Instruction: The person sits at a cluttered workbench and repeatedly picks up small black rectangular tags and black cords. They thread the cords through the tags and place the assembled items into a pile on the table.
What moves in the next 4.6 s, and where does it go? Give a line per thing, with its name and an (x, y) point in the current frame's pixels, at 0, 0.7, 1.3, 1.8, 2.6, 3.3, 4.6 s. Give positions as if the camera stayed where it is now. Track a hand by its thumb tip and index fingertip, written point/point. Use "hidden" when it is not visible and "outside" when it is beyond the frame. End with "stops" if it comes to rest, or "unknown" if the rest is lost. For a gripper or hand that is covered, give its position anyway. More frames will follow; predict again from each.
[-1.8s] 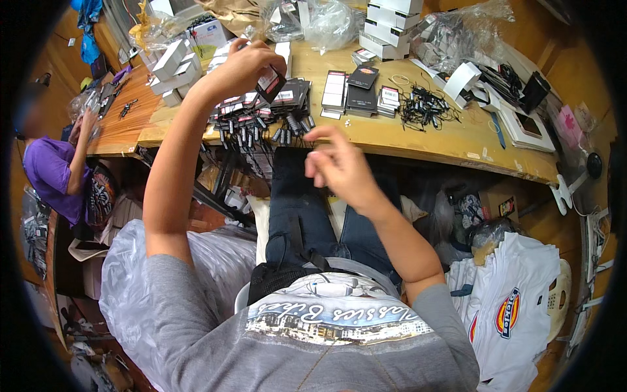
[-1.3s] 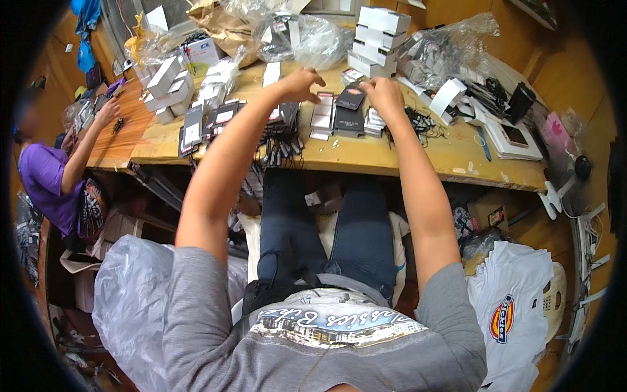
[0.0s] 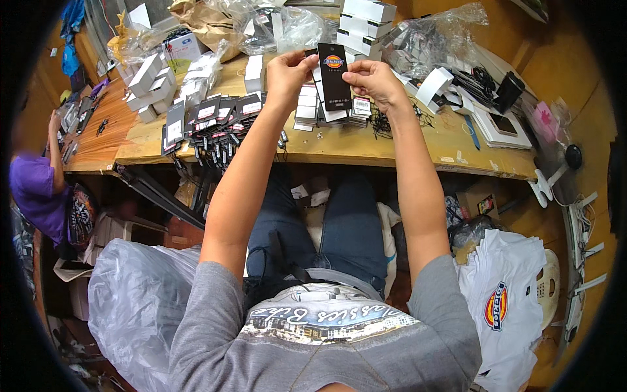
black Dickies tag set: (334, 77) (327, 108) (322, 126) (327, 148) (360, 159) (329, 216) (323, 195)
black cord with plastic seal: hidden hidden hidden hidden (389, 101) (363, 183) hidden
left hand: (315, 55)/(312, 55) (317, 86)/(317, 82) (310, 103)/(306, 97) (318, 126)/(316, 120) (355, 140)/(359, 133) (332, 201)/(334, 198) (328, 198)/(319, 188)
right hand: (344, 76)/(345, 75) (357, 104)/(368, 101) (352, 86)/(358, 74) (399, 94)/(400, 95) (404, 102)/(393, 92) (413, 165)/(406, 164) (339, 201)/(341, 200)

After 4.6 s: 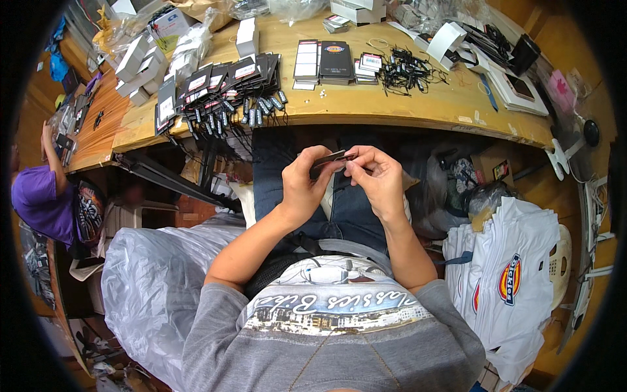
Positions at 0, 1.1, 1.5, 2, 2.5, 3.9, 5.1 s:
black Dickies tag set: (329, 160) (347, 162) (336, 164) (344, 166) (340, 163) (318, 194) (348, 181)
black cord with plastic seal: hidden hidden hidden hidden hidden (334, 201) (364, 167)
left hand: (336, 163)/(325, 153) (328, 174)/(342, 153) (324, 159)/(324, 153) (328, 170)/(334, 164) (328, 165)/(332, 160) (331, 172)/(330, 170) (346, 168)/(348, 157)
right hand: (348, 165)/(351, 164) (355, 161)/(361, 159) (347, 172)/(354, 168) (350, 174)/(359, 172) (348, 171)/(358, 167) (337, 185)/(346, 180) (375, 166)/(372, 159)

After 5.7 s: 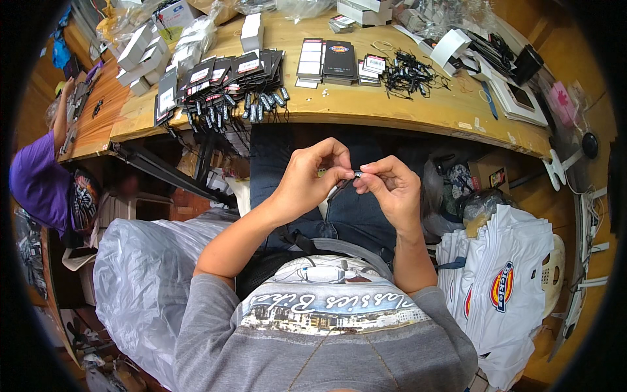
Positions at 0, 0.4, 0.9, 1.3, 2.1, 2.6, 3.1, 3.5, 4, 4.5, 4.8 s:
black Dickies tag set: (335, 188) (350, 177) (351, 173) (345, 164) (245, 64) stops
black cord with plastic seal: (359, 174) (375, 144) (369, 129) (375, 130) hidden hidden hidden hidden hidden hidden hidden
black Dickies tag set: (340, 59) (340, 59) (340, 59) (340, 59) (340, 59) (340, 59) (344, 37) (329, 33) (328, 49) (352, 68) (347, 81)
black cord with plastic seal: hidden hidden hidden hidden hidden hidden hidden hidden hidden (397, 63) (402, 37)
left hand: (350, 173)/(344, 164) (351, 147)/(361, 148) (361, 153)/(360, 147) (344, 161)/(345, 149) (271, 47)/(287, 37) (311, 65)/(313, 34) (303, 18)/outside (322, 16)/(319, 13) (323, 35)/(317, 27) (343, 54)/(339, 45) (343, 59)/(340, 52)
right hand: (364, 177)/(364, 170) (376, 148)/(380, 147) (369, 133)/(373, 135) (380, 131)/(383, 133) (310, 70)/(313, 66) (342, 69)/(347, 42) (345, 33)/(351, 21) (355, 33)/(358, 31) (360, 41)/(368, 38) (397, 55)/(408, 56) (409, 26)/(409, 22)

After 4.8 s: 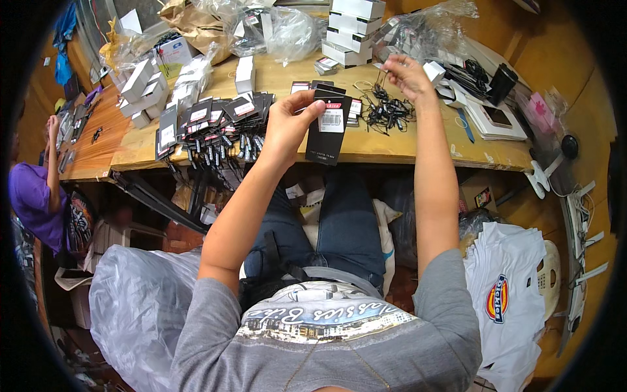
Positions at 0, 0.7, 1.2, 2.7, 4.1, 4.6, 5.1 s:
black Dickies tag set: (327, 128) (357, 130) (370, 158) (342, 183) (341, 180) (335, 180) (344, 180)
black cord with plastic seal: (381, 76) (399, 65) (418, 76) hidden hidden hidden hidden
left hand: (326, 103)/(324, 96) (361, 102)/(360, 97) (376, 134)/(376, 130) (330, 187)/(343, 176) (320, 190)/(334, 174) (323, 181)/(329, 167) (326, 184)/(336, 172)
right hand: (387, 65)/(387, 61) (403, 58)/(397, 49) (430, 67)/(424, 59) (352, 185)/(354, 187) (346, 187)/(352, 189) (349, 184)/(354, 183) (349, 189)/(354, 186)

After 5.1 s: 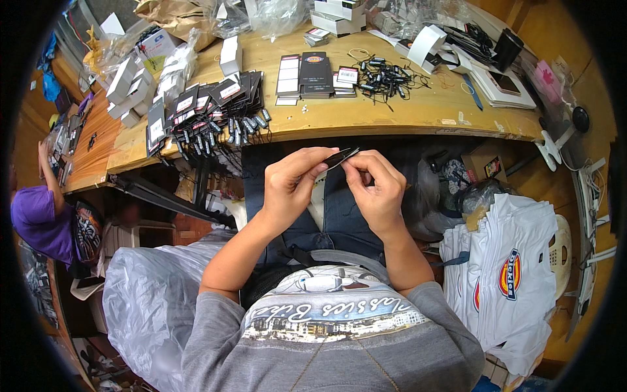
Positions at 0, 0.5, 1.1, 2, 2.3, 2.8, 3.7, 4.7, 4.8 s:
black Dickies tag set: (339, 159) (337, 165) (312, 194) (324, 185) (308, 183) (322, 184) (313, 185) (330, 200) (335, 189)
black cord with plastic seal: hidden hidden (328, 178) (300, 169) (339, 175) (353, 185) (354, 172) (347, 192) (349, 184)
left hand: (323, 164)/(332, 149) (321, 172)/(338, 157) (315, 169)/(310, 168) (294, 150)/(298, 151) (302, 155)/(309, 152) (297, 152)/(301, 144) (338, 178)/(329, 161) (344, 183)/(339, 170) (347, 174)/(341, 158)
right hand: (349, 167)/(354, 163) (346, 169)/(352, 166) (336, 179)/(338, 173) (348, 185)/(343, 170) (362, 174)/(356, 169) (344, 190)/(343, 179) (368, 170)/(354, 173) (346, 195)/(347, 196) (346, 187)/(349, 193)

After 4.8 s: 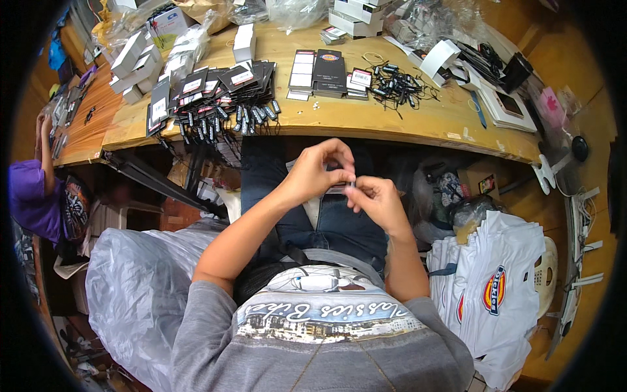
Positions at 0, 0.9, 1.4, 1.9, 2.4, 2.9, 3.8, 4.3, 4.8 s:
black Dickies tag set: (335, 189) (340, 156) (357, 160) (226, 72) (239, 77) stops
black cord with plastic seal: (352, 185) (351, 148) (359, 134) hidden hidden hidden hidden hidden hidden
black Dickies tag set: (329, 71) (329, 71) (329, 71) (329, 71) (329, 71) (329, 71) (326, 63) (324, 85) (327, 120)
left hand: (351, 175)/(347, 159) (341, 139)/(342, 133) (350, 165)/(352, 153) (210, 58)/(226, 54) (220, 56)/(232, 53) (294, 83)/(299, 48) (321, 36)/(320, 36) (320, 64)/(316, 57) (325, 96)/(327, 83)
right hand: (349, 189)/(350, 194) (358, 140)/(357, 151) (358, 135)/(356, 151) (248, 164)/(257, 184) (247, 133)/(251, 129) (333, 77)/(335, 49) (360, 63)/(363, 53) (362, 61)/(366, 60) (417, 77)/(425, 79)

